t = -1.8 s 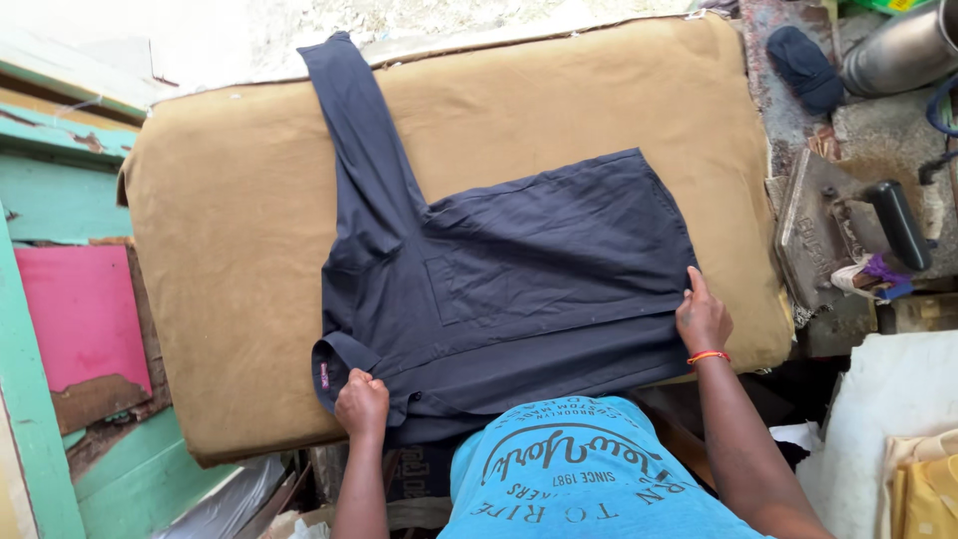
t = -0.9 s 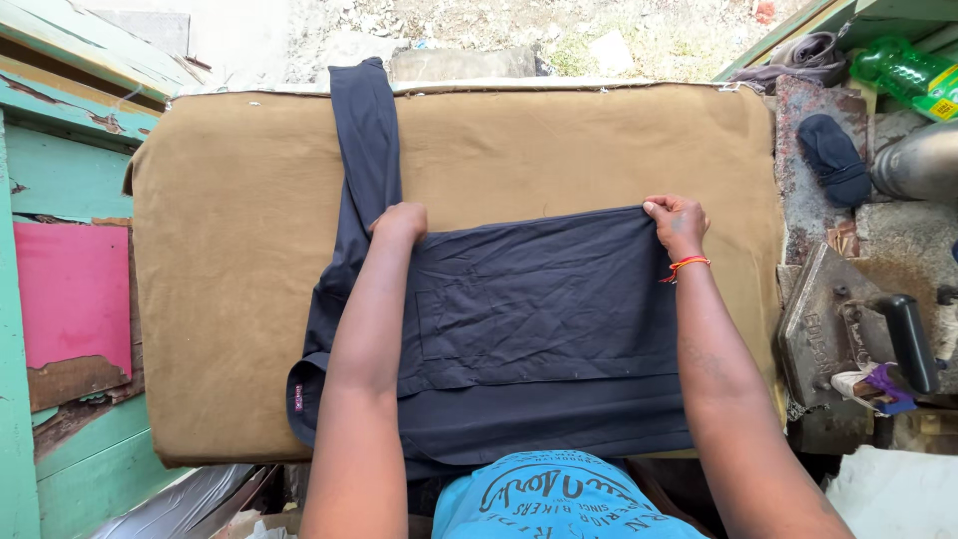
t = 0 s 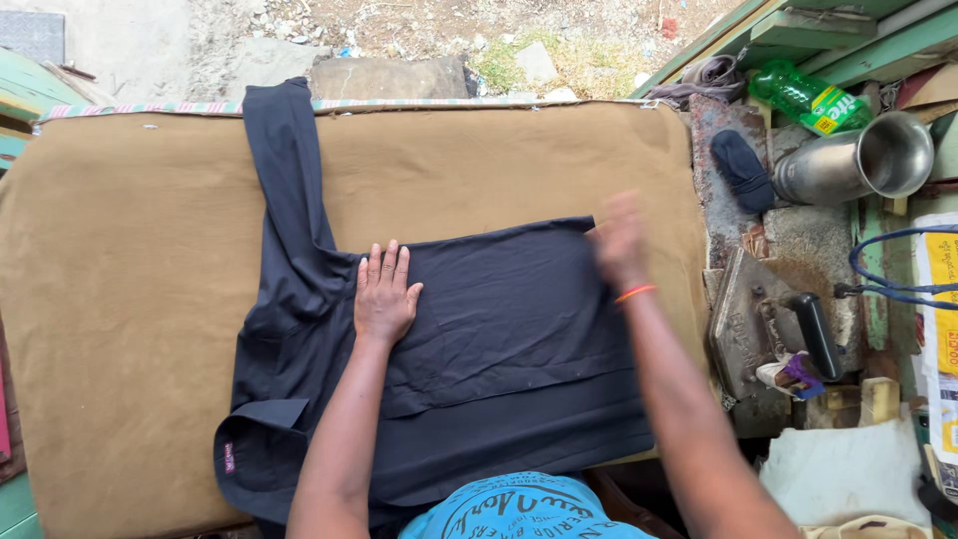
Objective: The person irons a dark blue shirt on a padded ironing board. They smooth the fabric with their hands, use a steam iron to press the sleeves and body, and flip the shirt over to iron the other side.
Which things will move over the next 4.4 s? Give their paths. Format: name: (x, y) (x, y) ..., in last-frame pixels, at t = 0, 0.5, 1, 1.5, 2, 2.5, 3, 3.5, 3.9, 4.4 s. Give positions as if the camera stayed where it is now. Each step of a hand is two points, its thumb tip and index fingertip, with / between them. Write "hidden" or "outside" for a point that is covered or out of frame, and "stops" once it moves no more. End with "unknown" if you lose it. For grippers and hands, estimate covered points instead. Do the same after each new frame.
dark blue shirt: (434, 347) (416, 375) (416, 375) (416, 375) (416, 375) (418, 401) (417, 392) stops
heavy metal iron with black handle: (771, 332) (771, 332) (771, 332) (771, 332) (771, 332) (771, 332) (771, 332) (771, 332) (771, 332) (788, 346)
small dark blue cloth pad: (742, 169) (717, 160) (364, 330) (376, 313) (297, 317) (607, 262) (483, 328) (540, 308) (731, 165) (720, 161)
left hand: (418, 286)/(403, 251) (422, 297)/(405, 251) (443, 449)/(427, 399) (421, 457)/(394, 409) (404, 434)/(378, 411) (386, 347)/(366, 289) (423, 367)/(402, 331) (426, 356)/(399, 327) (437, 364)/(408, 335) (440, 367)/(407, 338)
right hand: (593, 225)/(613, 193) (698, 173)/(713, 128) (383, 345)/(342, 353) (382, 335)/(342, 336) (289, 348)/(252, 334) (598, 298)/(596, 267) (480, 378)/(472, 348) (551, 351)/(537, 329) (733, 177)/(758, 158) (782, 312)/(803, 294)

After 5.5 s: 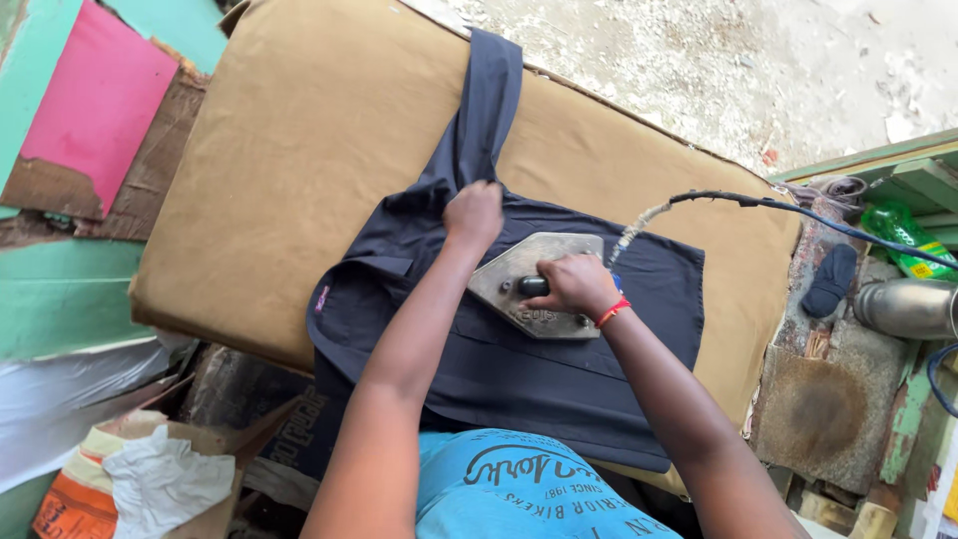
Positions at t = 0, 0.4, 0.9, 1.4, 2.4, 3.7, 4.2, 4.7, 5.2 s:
dark blue shirt: (501, 314) (510, 313) (510, 318) (508, 325) (512, 346) (527, 318) (535, 311) (531, 328) (531, 328)
heavy metal iron with black handle: (542, 286) (545, 240) (533, 227) (515, 245) (551, 310) (444, 321) (390, 281) (401, 288) (438, 321)
left hand: (492, 204)/(493, 203) (508, 204)/(512, 195) (379, 223)/(375, 227) (404, 224)/(394, 223) (517, 417)/(514, 382) (386, 306)/(371, 282) (392, 314)/(370, 275) (491, 390)/(480, 360) (469, 401)/(468, 369)
right hand: (524, 307)/(554, 283) (521, 297)/(547, 267) (529, 277)/(551, 244) (526, 270)/(547, 239) (521, 302)/(548, 269) (439, 283)/(467, 257) (405, 254)/(420, 220) (376, 269)/(375, 213) (433, 291)/(405, 258)

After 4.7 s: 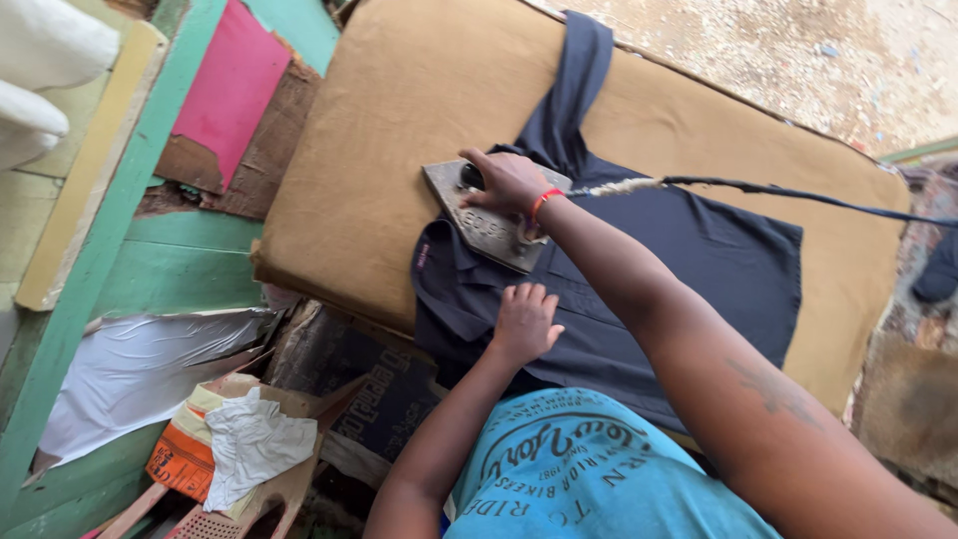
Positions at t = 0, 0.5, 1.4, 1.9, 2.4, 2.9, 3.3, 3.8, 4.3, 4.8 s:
dark blue shirt: (606, 269) (606, 269) (602, 268) (603, 271) (605, 287) (560, 281) (547, 275) (542, 277) (542, 277) (561, 289)
heavy metal iron with black handle: (491, 210) (518, 242) (556, 274) (534, 271) (541, 275) (532, 264) (591, 291) (671, 338) (815, 356) (816, 308)
left hand: (562, 331)/(552, 302) (538, 346)/(536, 317) (449, 258)/(459, 250) (424, 264)/(411, 243) (518, 273)/(518, 248) (513, 265)/(512, 252) (581, 298)/(579, 284) (672, 353)/(668, 337) (736, 286)/(754, 267) (772, 240)/(801, 238)
right hand: (462, 203)/(464, 152) (510, 232)/(486, 198) (548, 279)/(556, 260) (537, 278)/(537, 265) (570, 271)/(580, 267) (739, 378)/(758, 394) (738, 384)/(757, 379) (740, 400)/(758, 363) (788, 369)/(813, 353) (784, 299)/(809, 297)

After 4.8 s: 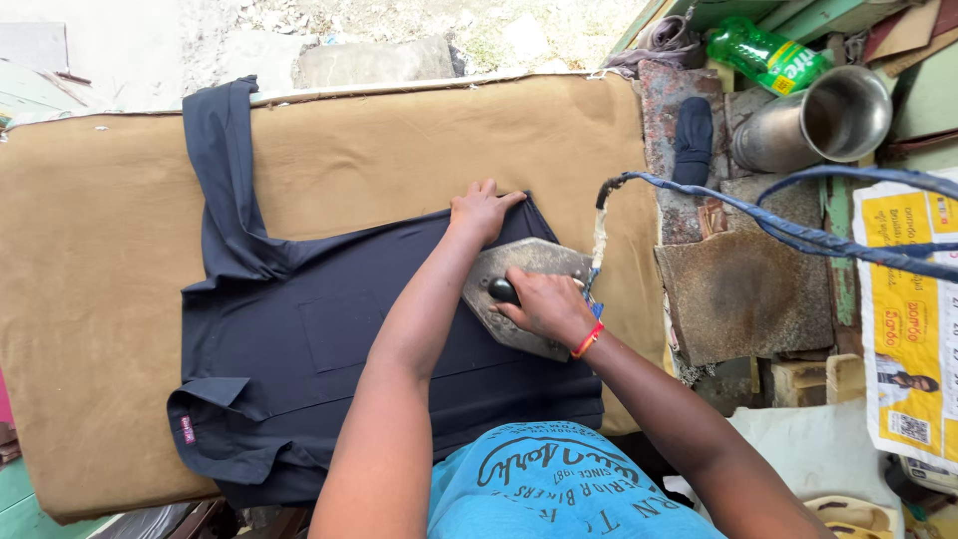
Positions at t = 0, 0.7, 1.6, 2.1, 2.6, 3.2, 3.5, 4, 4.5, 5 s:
dark blue shirt: (382, 344) (373, 358) (337, 370) (337, 370) (337, 370) (337, 370) (337, 370) (337, 370) (367, 359) (355, 361)
heavy metal iron with black handle: (527, 296) (442, 265) (383, 311) (402, 371) (371, 326) (380, 333) (521, 272) (624, 278) (693, 322) (693, 322)
left hand: (496, 216)/(521, 195) (280, 267)/(273, 263) (359, 357)/(336, 336) (375, 443)/(370, 430) (329, 469)/(329, 458) (397, 515)/(391, 520) (399, 463)/(395, 461) (302, 530)/(307, 534) (233, 439)/(203, 445) (228, 417)/(220, 414)
right hand: (494, 307)/(518, 286) (400, 293)/(432, 262) (359, 318)/(366, 278) (365, 398)/(380, 364) (331, 335)/(345, 288) (334, 323)/(312, 301) (517, 253)/(509, 212) (632, 259)/(631, 226) (508, 363)/(498, 350) (391, 422)/(383, 413)

